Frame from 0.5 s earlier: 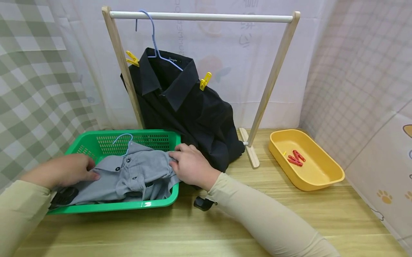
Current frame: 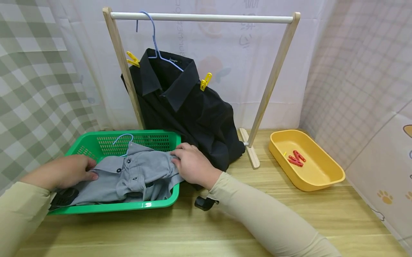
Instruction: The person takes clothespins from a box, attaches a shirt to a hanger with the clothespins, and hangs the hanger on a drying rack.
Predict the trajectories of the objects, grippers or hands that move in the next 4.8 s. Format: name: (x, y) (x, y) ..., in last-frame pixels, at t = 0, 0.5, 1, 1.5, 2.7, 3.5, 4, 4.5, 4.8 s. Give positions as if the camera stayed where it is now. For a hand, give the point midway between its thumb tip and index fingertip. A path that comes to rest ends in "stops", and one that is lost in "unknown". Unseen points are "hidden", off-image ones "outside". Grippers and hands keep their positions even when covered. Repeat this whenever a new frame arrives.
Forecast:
gray shirt on blue hanger: (132, 176) (132, 173) (132, 171) (133, 170) (141, 161) (149, 156) (155, 152) stops
left hand: (96, 178) (93, 161) (96, 153) (96, 154) (96, 146) (95, 141) (97, 134) (99, 131) (102, 131)
right hand: (175, 158) (181, 157) (184, 157) (185, 155) (199, 140) (212, 132) (218, 127) (225, 135) (221, 127)

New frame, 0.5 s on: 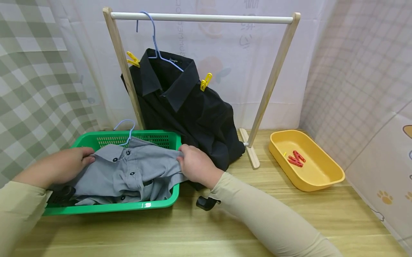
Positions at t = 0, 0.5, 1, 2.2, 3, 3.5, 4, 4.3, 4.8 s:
gray shirt on blue hanger: (132, 173) (132, 171) (133, 170) (141, 161) (149, 156) (155, 152) (155, 152) (158, 152) (162, 152)
left hand: (93, 161) (96, 153) (96, 154) (96, 146) (95, 141) (97, 134) (99, 131) (102, 131) (110, 137)
right hand: (181, 157) (184, 157) (185, 155) (199, 140) (212, 132) (219, 127) (225, 136) (222, 127) (225, 127)

